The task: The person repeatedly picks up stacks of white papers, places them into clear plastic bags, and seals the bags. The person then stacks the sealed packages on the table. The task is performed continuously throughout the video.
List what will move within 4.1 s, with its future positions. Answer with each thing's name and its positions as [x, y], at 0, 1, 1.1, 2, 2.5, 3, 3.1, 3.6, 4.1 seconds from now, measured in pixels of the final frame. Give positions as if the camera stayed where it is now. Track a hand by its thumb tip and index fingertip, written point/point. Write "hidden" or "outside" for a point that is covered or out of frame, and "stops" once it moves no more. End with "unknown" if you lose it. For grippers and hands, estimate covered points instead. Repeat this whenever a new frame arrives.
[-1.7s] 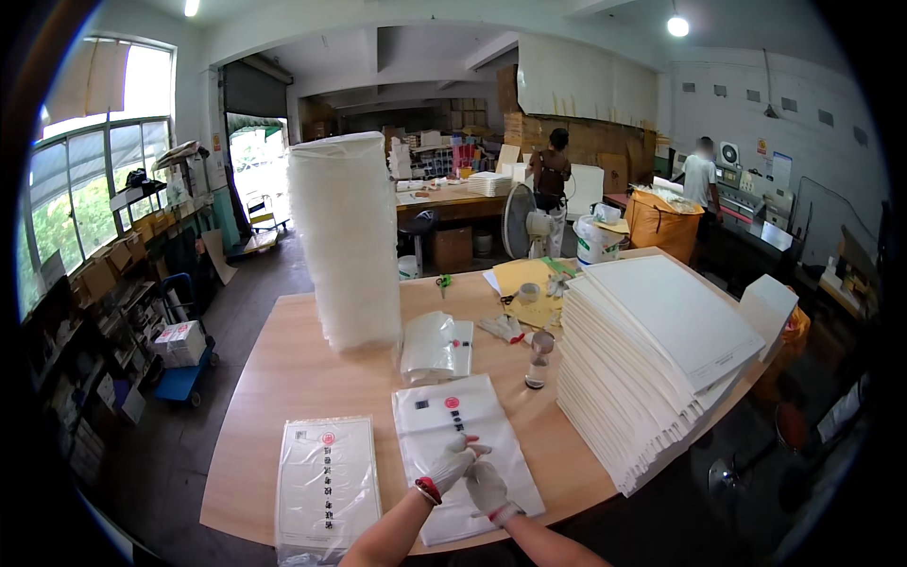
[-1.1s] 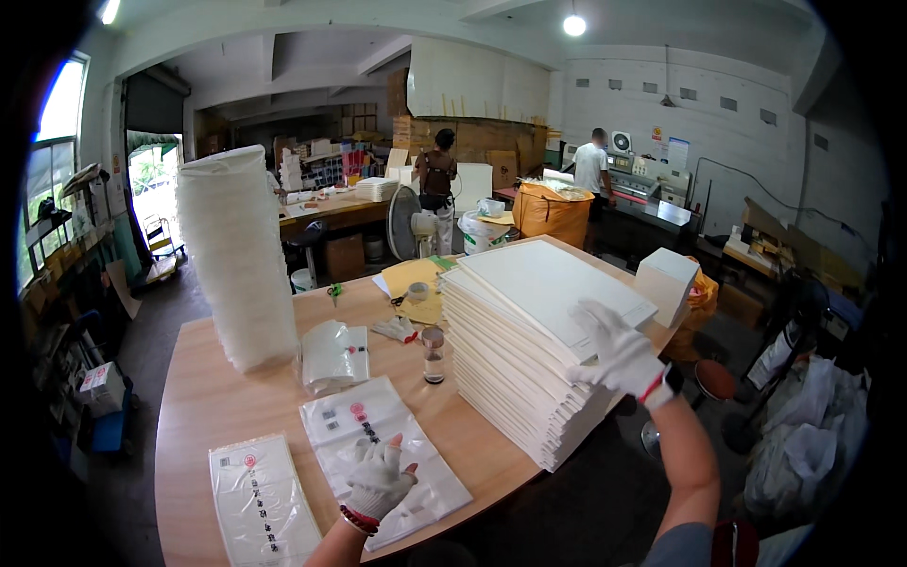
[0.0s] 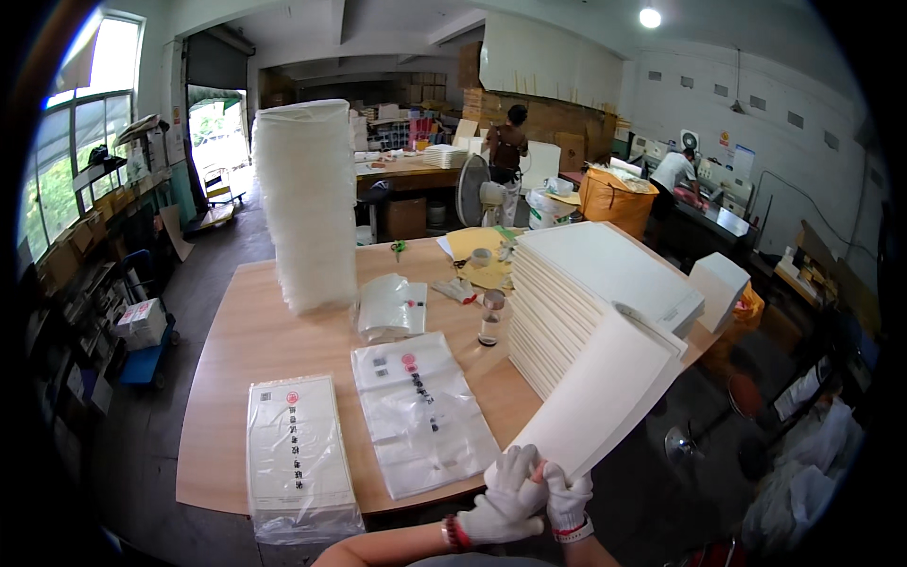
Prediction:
bundle of white paper sheets: [602, 394] [449, 461] [458, 460] [436, 465] [335, 427] [294, 442] stops
clear printed plastic bag: [421, 411] [417, 398] [416, 392] [437, 469] [335, 437] [295, 452] stops
clear printed plastic bag: hidden hidden hidden [408, 379] [408, 379] [408, 379] [408, 379] [420, 387] [390, 386]
left hand: [544, 509]/[542, 457] [460, 456]/[463, 436] [415, 440]/[418, 423] [385, 551]/[388, 546] [283, 526]/[301, 537] [311, 549]/[308, 542] [382, 552]/[383, 550] [436, 453]/[436, 453] [415, 403]/[417, 400]
right hand: [544, 465]/[564, 445] [482, 422]/[490, 403] [489, 420]/[493, 406] [517, 544]/[512, 528] [405, 494]/[395, 490] [405, 525]/[409, 532] [434, 522]/[439, 527] [472, 493]/[470, 498] [461, 444]/[465, 442]

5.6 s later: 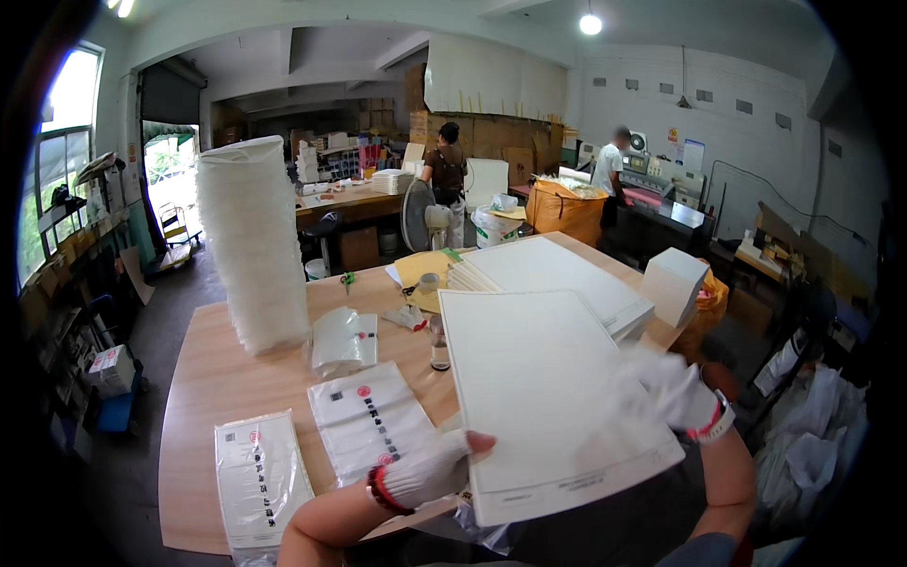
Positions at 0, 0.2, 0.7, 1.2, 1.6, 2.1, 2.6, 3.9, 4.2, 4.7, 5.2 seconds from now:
bundle of white paper sheets: [553, 400] [540, 400] [662, 414] [564, 486] [484, 498] [439, 488] [414, 496] [397, 503] [330, 471] [262, 475] [262, 475]
clear printed plastic bag: [446, 489] [404, 495] [429, 478] [431, 471] [385, 445] [362, 457] [377, 442] [397, 510] [331, 481] [262, 482] [262, 482]
clear printed plastic bag: [368, 418] [368, 418] [368, 418] [368, 418] [368, 418] [368, 418] [368, 418] [368, 418] [368, 418] [368, 418] [379, 434]
left hand: [492, 437]/[510, 420] [485, 489]/[490, 441] [511, 504]/[498, 488] [465, 465]/[471, 452] [408, 434]/[414, 416] [401, 439]/[403, 419] [430, 490]/[431, 472] outside [305, 564]/outside outside [421, 490]/[417, 487]
right hand: [618, 405]/[606, 393] [611, 405]/[595, 405] [618, 480]/[627, 475] [576, 534]/[580, 519] [538, 535]/[535, 516] [483, 515]/[488, 500] [436, 452]/[444, 431] [505, 543]/[502, 539] [408, 522]/[403, 515] [346, 552]/[350, 557] [463, 531]/[462, 533]

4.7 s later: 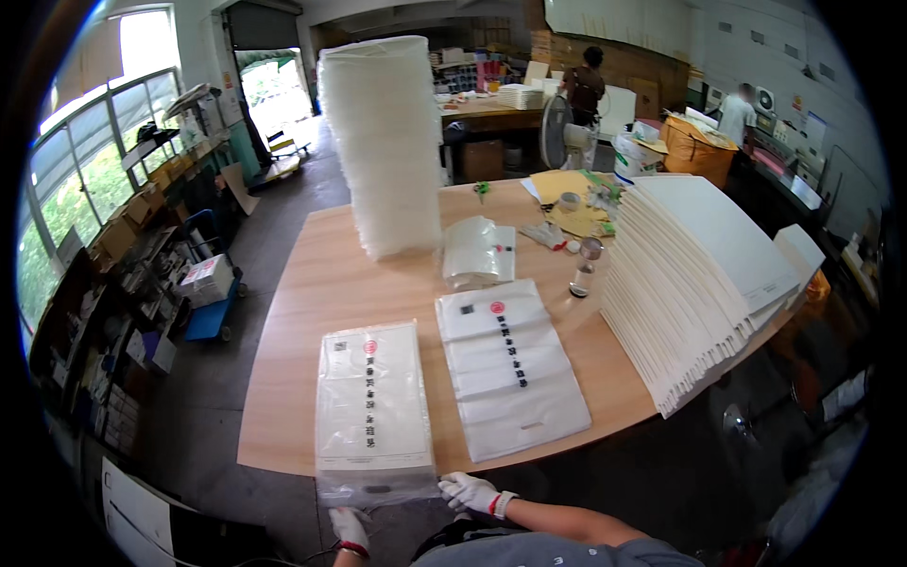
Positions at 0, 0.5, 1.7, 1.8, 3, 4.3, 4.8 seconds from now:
bundle of white paper sheets: [723, 238] [723, 238] [723, 238] [723, 238] [682, 366] [523, 413] [518, 435]
clear printed plastic bag: [510, 369] [519, 362] [513, 349] [510, 349] [540, 374] [507, 356] [512, 378]
left hand: [343, 504]/[350, 506] [531, 423]/[526, 419] [544, 364]/[538, 341] [541, 365]/[535, 340] [632, 414]/[644, 387] [486, 404]/[488, 388] [465, 460]/[459, 462]
right hand: [440, 483]/[442, 489] [562, 474]/[558, 475] [538, 416]/[536, 405] [557, 415]/[553, 404] [762, 372]/[752, 363] [559, 382]/[566, 377] [574, 460]/[579, 427]

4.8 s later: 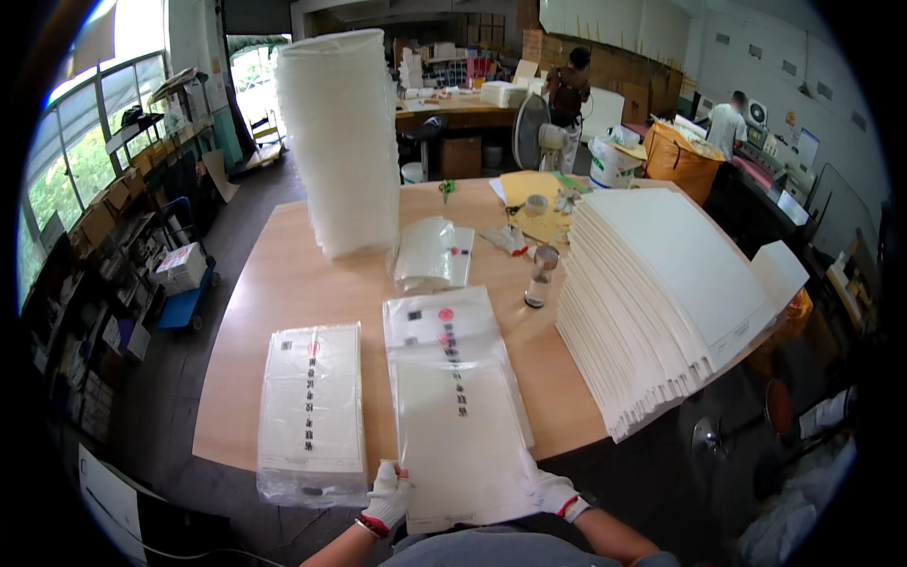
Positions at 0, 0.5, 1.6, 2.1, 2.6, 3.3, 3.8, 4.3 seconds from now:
bundle of white paper sheets: [462, 447] [455, 437] [453, 411] [350, 387] [312, 395] stops
clear printed plastic bag: [455, 390] [446, 409] [451, 420] [348, 398] [311, 405] stops
clear printed plastic bag: hidden [444, 319] [444, 319] [444, 319] [444, 319] [455, 374] stops
left hand: [406, 467]/[400, 468] [404, 455]/[401, 440] [397, 502]/[398, 500] [300, 490]/[304, 495] [353, 522]/[351, 517] [463, 427]/[463, 429] [458, 367]/[462, 360] [474, 397]/[469, 365]
right hand: [517, 479]/[526, 446] [501, 437]/[502, 411] [514, 508]/[513, 494] [422, 469]/[414, 460] [421, 488]/[425, 492] [474, 457]/[469, 459] [461, 410]/[468, 394] [573, 431]/[575, 418]

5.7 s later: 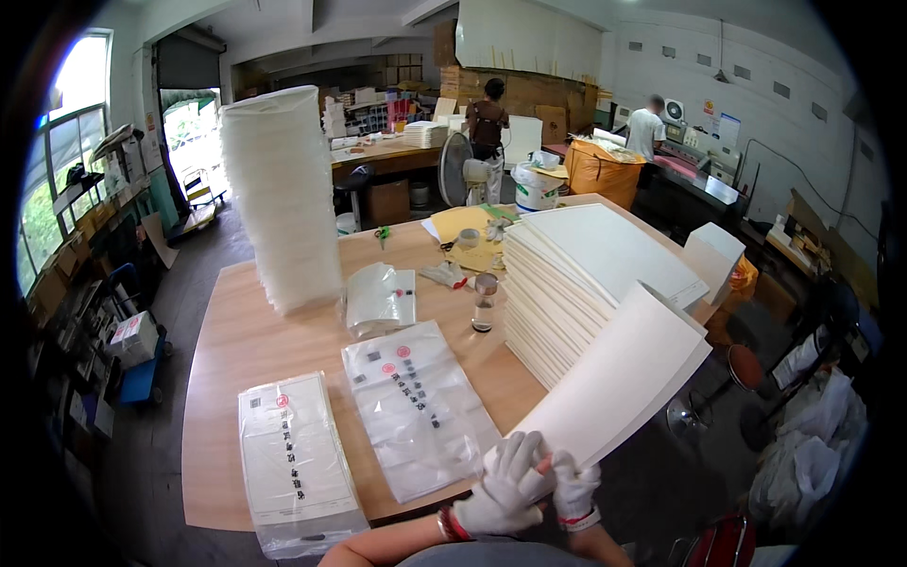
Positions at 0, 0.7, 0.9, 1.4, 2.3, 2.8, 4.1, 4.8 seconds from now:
bundle of white paper sheets: [612, 390] [469, 434] [443, 447] [445, 468] [371, 438] [285, 445] stops
clear printed plastic bag: [417, 415] [435, 397] [418, 399] [419, 416] [372, 450] [286, 453] stops
left hand: [534, 487]/[533, 444] [503, 446]/[504, 422] [450, 458]/[454, 437] [401, 513]/[398, 506] [338, 549]/[358, 558] [328, 560]/[325, 556] [392, 390]/[394, 387] [432, 395]/[419, 364]
right hand: [554, 458]/[562, 447] [485, 453]/[495, 436] [478, 419]/[488, 403] [504, 486]/[501, 462] [450, 491]/[441, 485] [395, 525]/[396, 531] [461, 442]/[470, 429] [546, 410]/[544, 396]

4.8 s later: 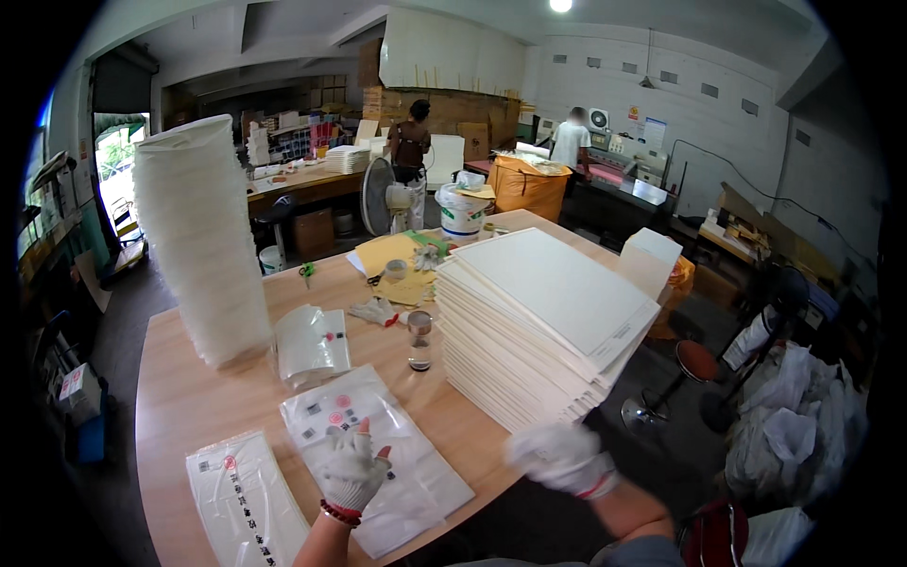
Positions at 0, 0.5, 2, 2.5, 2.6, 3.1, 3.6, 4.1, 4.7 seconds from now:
bundle of white paper sheets: [557, 286] [555, 281] [404, 481] [407, 508] [407, 511] [397, 492] [306, 494] [251, 512] [251, 512]
clear printed plastic bag: [376, 461] [398, 468] [380, 452] [373, 464] [386, 484] [402, 502] [312, 505] [255, 523] [255, 523]
left hand: [383, 453]/[364, 424] [503, 472]/[506, 444] [434, 491]/[425, 469] [357, 525]/[352, 525] [368, 544]/[360, 544] outside outside outside [407, 503]/[404, 503]
right hand: [509, 460]/[504, 446] [599, 337]/[598, 327] [439, 473]/[453, 462] [451, 488]/[448, 462] [465, 510]/[460, 480] [505, 537]/[500, 522] [407, 549]/[396, 539] outside [456, 529]/[452, 533]

